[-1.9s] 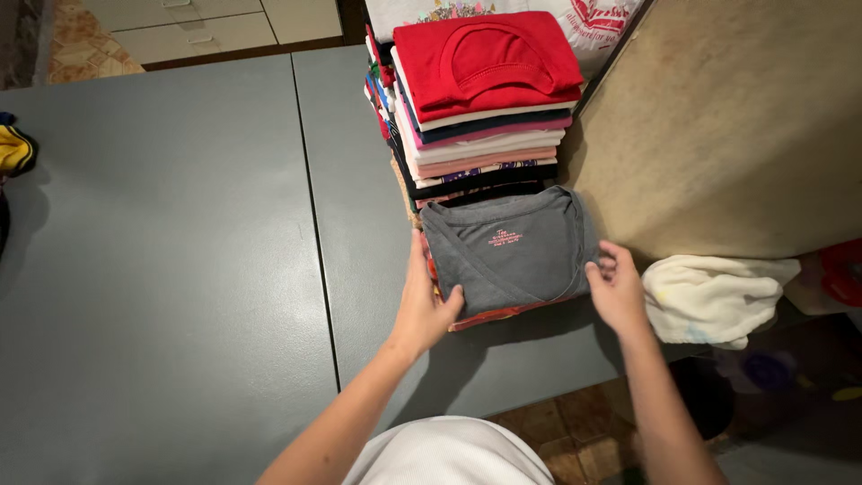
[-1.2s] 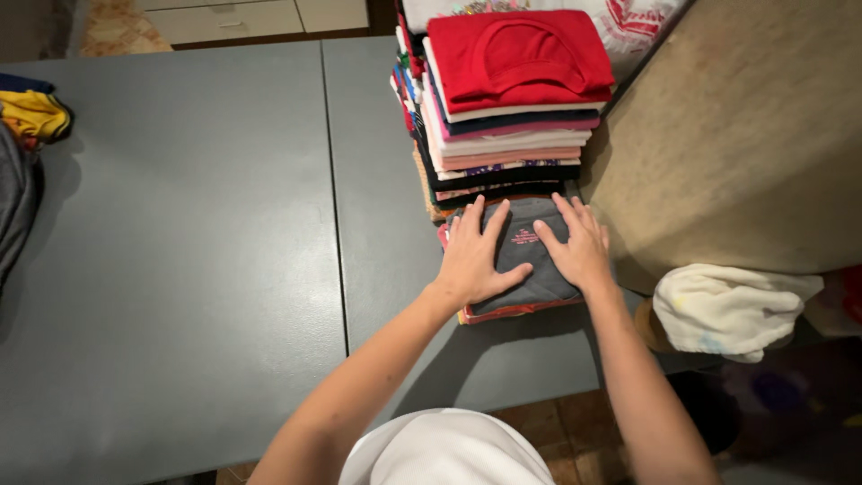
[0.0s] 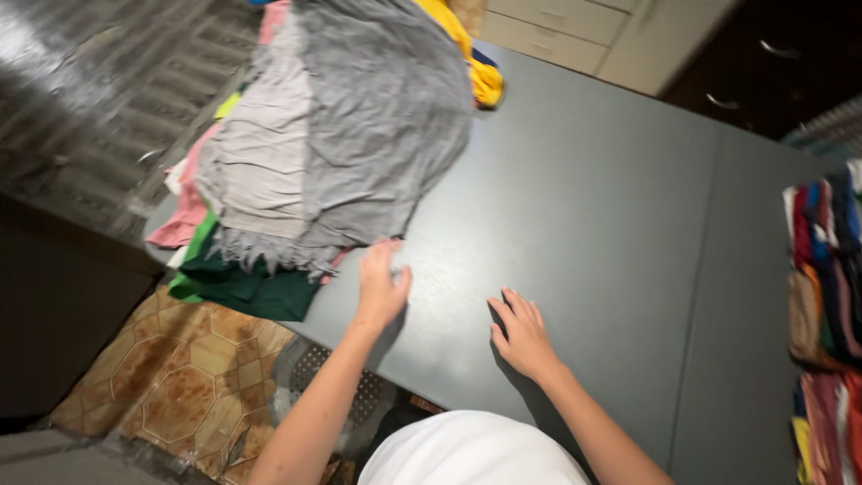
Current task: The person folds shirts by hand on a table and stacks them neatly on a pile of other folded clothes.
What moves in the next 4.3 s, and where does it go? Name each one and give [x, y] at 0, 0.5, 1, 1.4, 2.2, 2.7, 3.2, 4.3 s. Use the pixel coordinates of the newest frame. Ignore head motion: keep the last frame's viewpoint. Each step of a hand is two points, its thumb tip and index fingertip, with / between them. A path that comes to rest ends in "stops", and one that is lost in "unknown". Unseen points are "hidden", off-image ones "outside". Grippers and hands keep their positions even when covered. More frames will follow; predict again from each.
heather gray shirt with white lettering: [384, 121] [389, 126] [495, 272] [520, 296] [582, 301] [586, 304] [585, 306] [592, 329]
left hand: [407, 268]/[398, 243] [344, 220]/[336, 220] [517, 366]/[525, 379] [498, 277]/[475, 250] [553, 329]/[548, 305] [559, 317]/[550, 314] [553, 295]/[533, 275] [547, 331]/[542, 308]
right hand: [495, 328]/[492, 301] [491, 324]/[486, 299] [545, 318]/[535, 315] [605, 361]/[584, 351] [589, 339]/[595, 319] [603, 322]/[600, 321] [629, 315]/[621, 314] [695, 334]/[687, 310]

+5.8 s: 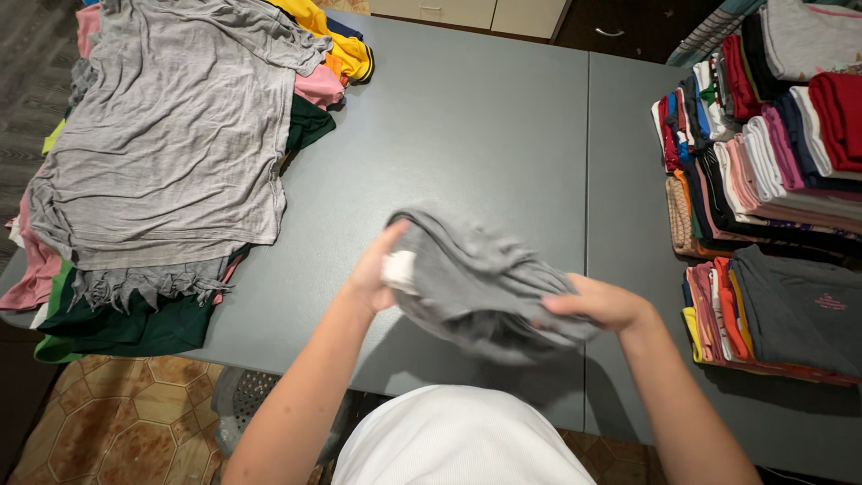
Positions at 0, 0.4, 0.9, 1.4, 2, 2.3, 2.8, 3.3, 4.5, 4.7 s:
heather gray shirt with white lettering: [482, 286] [470, 302] [449, 288] [454, 259] [447, 264] [442, 263] [497, 250] [497, 251] [483, 280] [488, 284]
left hand: [410, 225]/[434, 235] [431, 289]/[429, 290] [426, 235]/[452, 236] [340, 220]/[390, 214] [297, 247]/[336, 243] [358, 282]/[379, 283] [359, 298]/[365, 301] [461, 299]/[464, 292] [464, 271]/[463, 262] [452, 266]/[450, 259]
right hand: [546, 289]/[548, 293] [531, 281]/[545, 256] [510, 260]/[452, 257] [583, 241]/[556, 227] [593, 201]/[597, 196] [452, 347]/[450, 306] [591, 264]/[608, 236] [572, 268]/[584, 254] [553, 243]/[578, 240] [563, 226]/[569, 231]

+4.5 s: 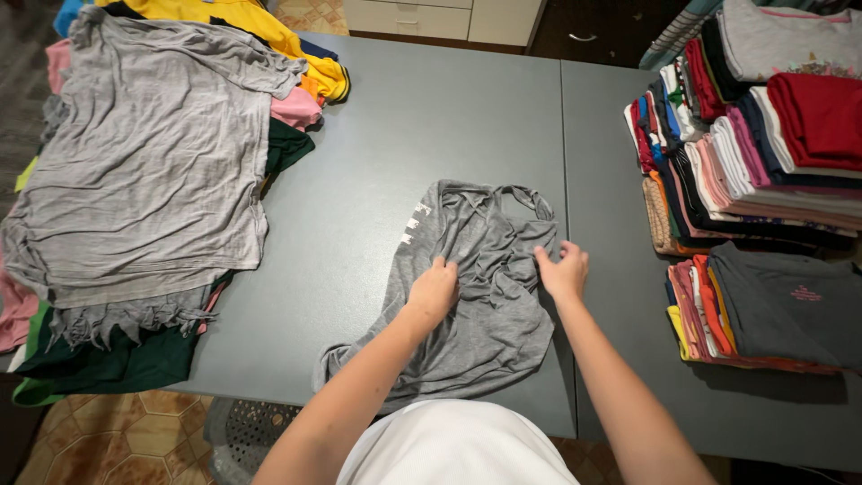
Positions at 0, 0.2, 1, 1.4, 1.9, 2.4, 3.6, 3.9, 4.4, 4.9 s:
heather gray shirt with white lettering: [471, 290] [477, 294] [435, 308] [425, 303] [445, 293] [447, 305] [436, 289] [428, 302] [435, 264] [433, 224]
left hand: [451, 282]/[450, 273] [439, 278]/[437, 271] [408, 281]/[404, 278] [374, 243]/[375, 241] [306, 270]/[284, 256] [322, 301]/[305, 297] [299, 245]/[294, 223] [319, 276]/[314, 271] [267, 187]/[284, 190] [251, 161]/[280, 162]
right hand: [540, 250]/[565, 246] [549, 232]/[555, 238] [465, 264]/[457, 252] [561, 207]/[556, 224] [661, 236]/[656, 241] [599, 291]/[609, 272] [607, 243]/[615, 221] [555, 307]/[557, 305] [633, 181]/[615, 179] [637, 183]/[607, 171]

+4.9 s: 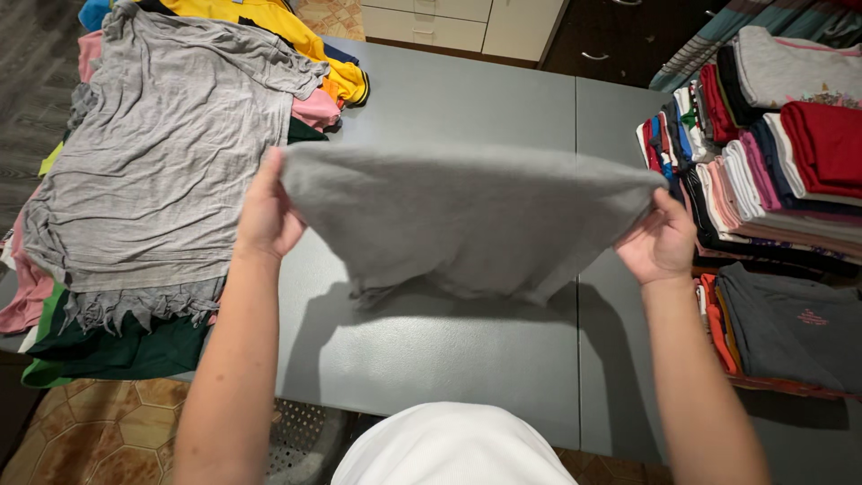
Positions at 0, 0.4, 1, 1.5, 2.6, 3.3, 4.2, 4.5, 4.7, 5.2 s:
heather gray shirt with white lettering: [465, 226] [472, 230] [474, 222] [475, 190] [473, 190] [482, 170] [467, 214] [466, 211] [465, 226] [462, 272]
left hand: [292, 159]/[319, 160] [299, 157]/[341, 169] [276, 136]/[302, 140] [288, 119]/[307, 114] [308, 122]/[307, 93] [298, 100]/[288, 78] [313, 165]/[315, 147] [304, 162]/[301, 152] [335, 187]/[332, 186] [317, 153]/[319, 150]
right hand: [663, 195]/[634, 182] [661, 176]/[620, 177] [688, 161]/[664, 168] [682, 135]/[664, 125] [676, 121]/[674, 119] [704, 112]/[701, 111] [648, 184]/[650, 160] [648, 194]/[653, 185] [617, 218]/[620, 215] [638, 180]/[640, 177]

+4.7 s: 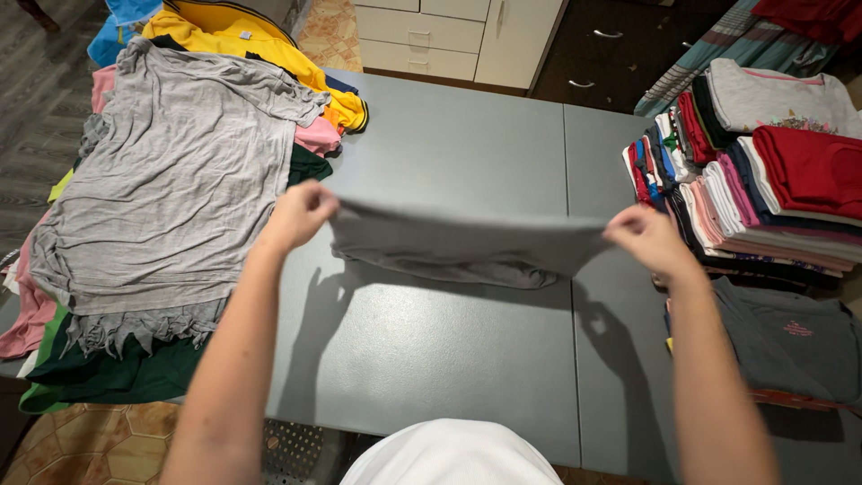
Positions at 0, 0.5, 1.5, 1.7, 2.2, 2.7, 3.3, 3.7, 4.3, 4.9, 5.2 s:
heather gray shirt with white lettering: [461, 242] [458, 288] [461, 276] [459, 269] [470, 256] [471, 254] [471, 239] [481, 233] [481, 199] [473, 195] [461, 172]
left hand: [334, 206]/[331, 205] [316, 173]/[319, 170] [325, 335]/[331, 324] [330, 307]/[339, 297] [481, 277]/[496, 245] [480, 274]/[494, 262] [441, 190]/[442, 179] [400, 156]/[394, 140] [390, 176]/[392, 152] [404, 116]/[403, 108] [393, 219]/[400, 207]
right hand: [608, 233]/[610, 231] [627, 197]/[628, 194] [592, 349]/[590, 342] [594, 320]/[593, 317] [498, 276]/[494, 273] [497, 274]/[513, 265] [472, 324]/[491, 312] [592, 248]/[570, 234] [572, 207]/[582, 168] [570, 139]/[595, 96] [566, 222]/[555, 186]

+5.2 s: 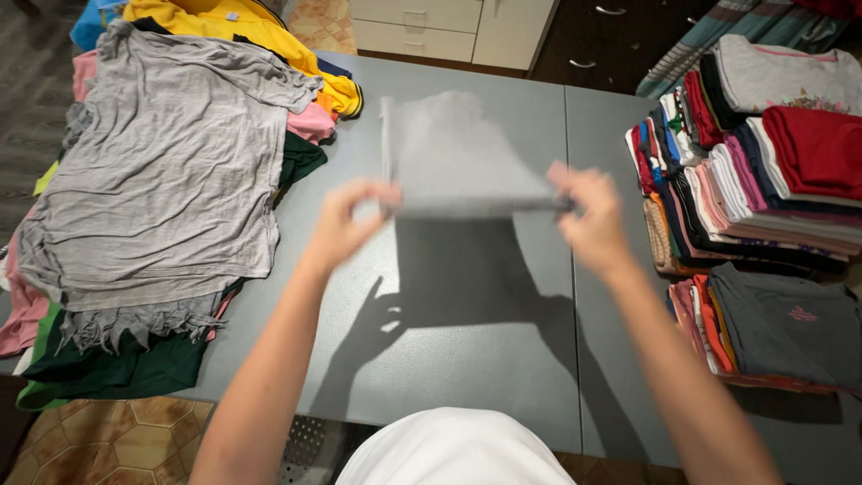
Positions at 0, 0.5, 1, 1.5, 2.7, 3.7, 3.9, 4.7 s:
heather gray shirt with white lettering: [458, 164] [455, 318] [460, 293] [454, 294] [548, 353] [813, 302] [821, 295] [779, 306]
left hand: [389, 213]/[395, 201] [401, 392]/[400, 380] [413, 282]/[397, 253] [453, 285]/[446, 254] [495, 324]/[496, 316] [783, 299]/[794, 246] [769, 307]/[762, 244] [789, 334]/[743, 260]
right hand: [567, 215]/[555, 178] [541, 388]/[537, 383] [503, 272]/[518, 258] [471, 283]/[478, 250] [615, 356]/[592, 357] [857, 305]/outside outside [811, 280]/[826, 268]

